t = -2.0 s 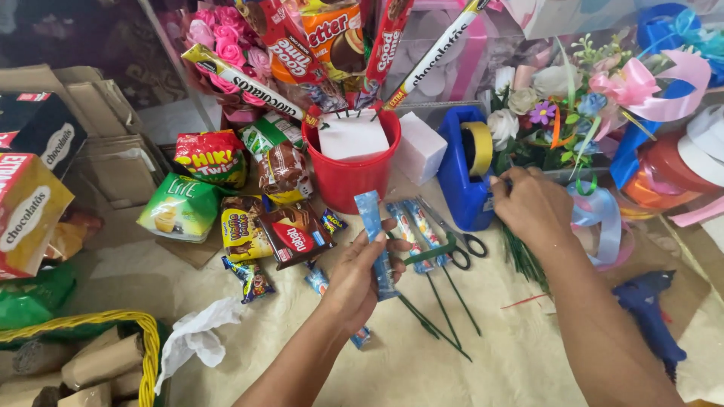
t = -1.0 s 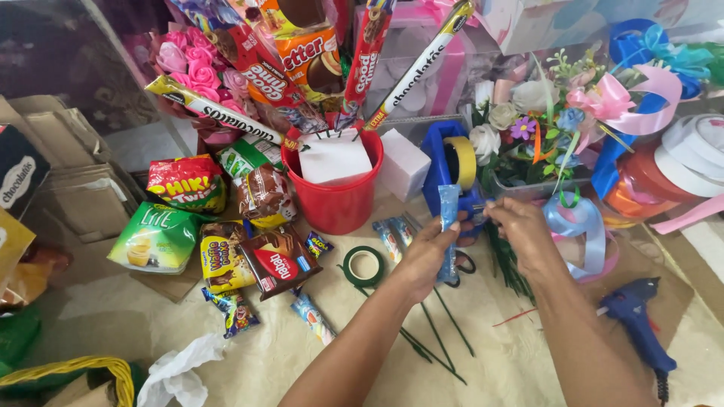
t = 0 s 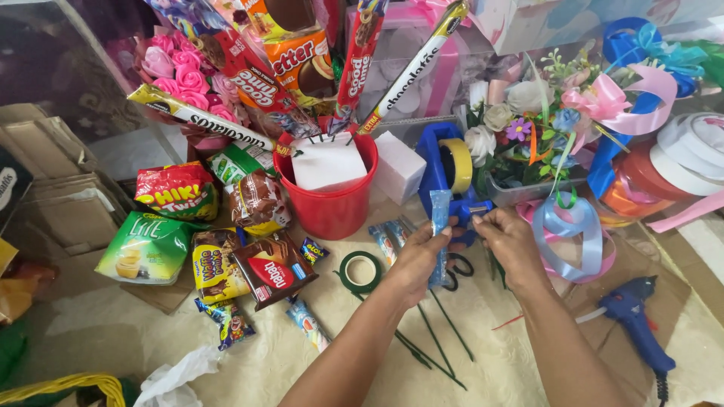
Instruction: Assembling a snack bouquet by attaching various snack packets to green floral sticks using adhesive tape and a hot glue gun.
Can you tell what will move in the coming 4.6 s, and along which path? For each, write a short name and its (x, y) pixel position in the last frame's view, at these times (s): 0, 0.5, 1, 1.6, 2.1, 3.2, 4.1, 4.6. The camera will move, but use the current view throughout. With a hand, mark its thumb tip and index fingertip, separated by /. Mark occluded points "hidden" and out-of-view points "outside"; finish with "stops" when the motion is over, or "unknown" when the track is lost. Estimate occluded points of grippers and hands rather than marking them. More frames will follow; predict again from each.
light blue snack stick packet: (439, 236) (430, 231) (429, 231) (430, 227) (425, 210) (416, 200) (422, 193) (422, 191)
left hand: (449, 230)/(458, 220) (442, 221)/(451, 209) (440, 223)/(449, 211) (442, 217)/(454, 207) (433, 213)/(440, 195) (425, 202)/(425, 184) (452, 225)/(438, 177) (442, 223)/(427, 163)
right hand: (478, 220)/(478, 230) (477, 219)/(478, 230) (476, 219)/(480, 231) (476, 225)/(481, 231) (465, 263)/(476, 279) (446, 246)/(452, 261) (452, 243)/(448, 241) (449, 238)/(461, 242)

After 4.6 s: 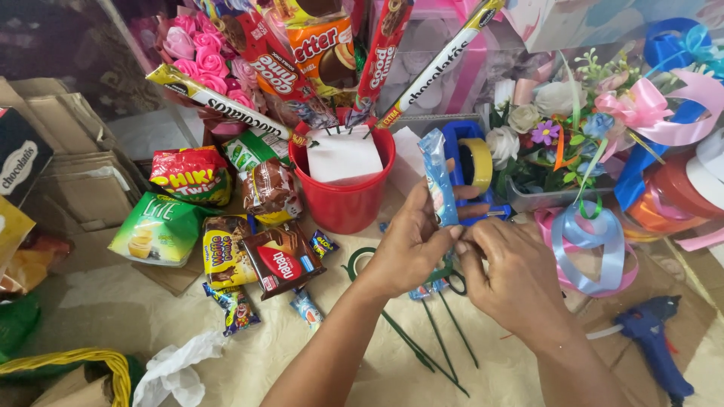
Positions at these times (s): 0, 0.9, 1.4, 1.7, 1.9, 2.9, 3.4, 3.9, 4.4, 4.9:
light blue snack stick packet: (441, 192) (437, 187) (427, 190) (451, 215) (457, 221) (461, 222) (459, 222) (459, 220) (450, 209) (455, 204)
left hand: (460, 227)/(448, 163) (460, 236)/(446, 160) (450, 233)/(443, 164) (462, 254)/(466, 199) (471, 260)/(475, 208) (463, 262)/(470, 215) (464, 262)/(472, 214) (464, 261)/(472, 213) (457, 251)/(463, 199) (459, 247)/(467, 205)
right hand: (466, 243)/(477, 247) (460, 241)/(468, 265) (520, 197)/(518, 201) (495, 201)/(501, 204) (492, 203)/(495, 206) (506, 215)/(499, 230) (494, 222)/(492, 233) (497, 223)/(498, 233) (495, 231)/(491, 243) (466, 213)/(463, 229)

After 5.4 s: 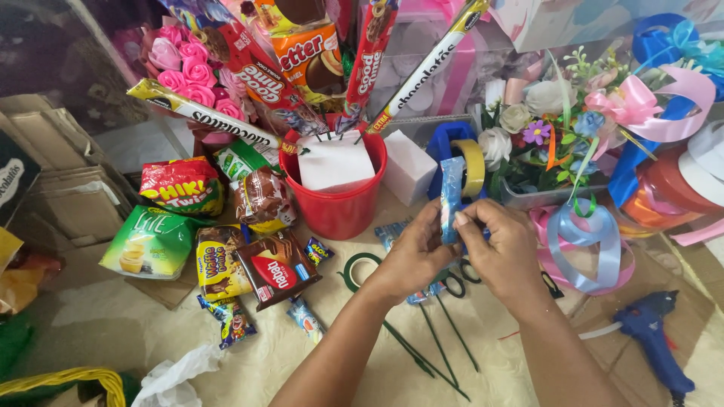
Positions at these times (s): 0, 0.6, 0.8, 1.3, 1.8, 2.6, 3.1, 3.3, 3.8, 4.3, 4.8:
light blue snack stick packet: (450, 206) (454, 200) (453, 200) (450, 202) (438, 213) (430, 274) (366, 332) (338, 317) (336, 318) (372, 323) (405, 315)
green floral stick: (424, 360) (424, 360) (424, 360) (424, 360) (424, 360) (424, 360) (424, 360) (424, 360) (402, 347) (468, 348) (464, 335)
left hand: (460, 247)/(461, 194) (459, 221)/(466, 193) (455, 218)/(465, 199) (453, 211)/(463, 195) (438, 204)/(462, 198) (435, 279)/(447, 259) (367, 329)/(376, 311) (335, 313)/(345, 299) (334, 312)/(340, 291) (375, 314)/(372, 313) (412, 311)/(404, 312)
right hand: (458, 214)/(460, 229) (462, 215)/(459, 226) (462, 217)/(457, 228) (456, 218)/(459, 227) (443, 217)/(446, 233) (456, 328)/(446, 314) (449, 350)/(441, 324) (437, 357)/(429, 344) (425, 358)/(428, 354) (463, 321)/(462, 323) (459, 314)/(455, 314)

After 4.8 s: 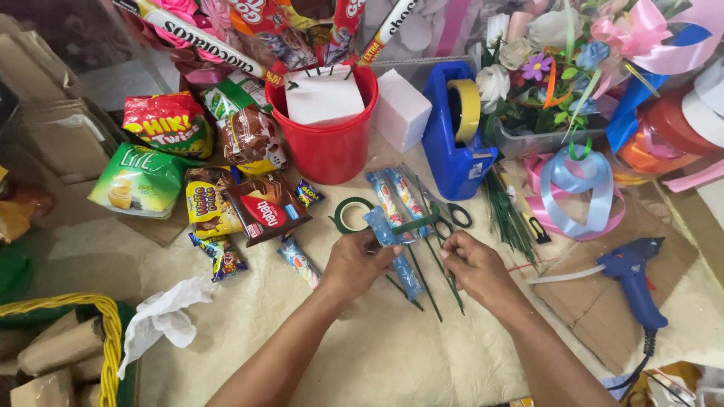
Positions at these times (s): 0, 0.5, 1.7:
light blue snack stick packet: (394, 253) (378, 218) (381, 218)
green floral stick: (448, 268) (446, 301) (411, 282)
left hand: (400, 249)/(392, 252) (385, 210)/(362, 225) (384, 210)/(366, 225)
right hand: (446, 255)/(443, 255) (441, 285)/(444, 292) (412, 271)/(418, 276)

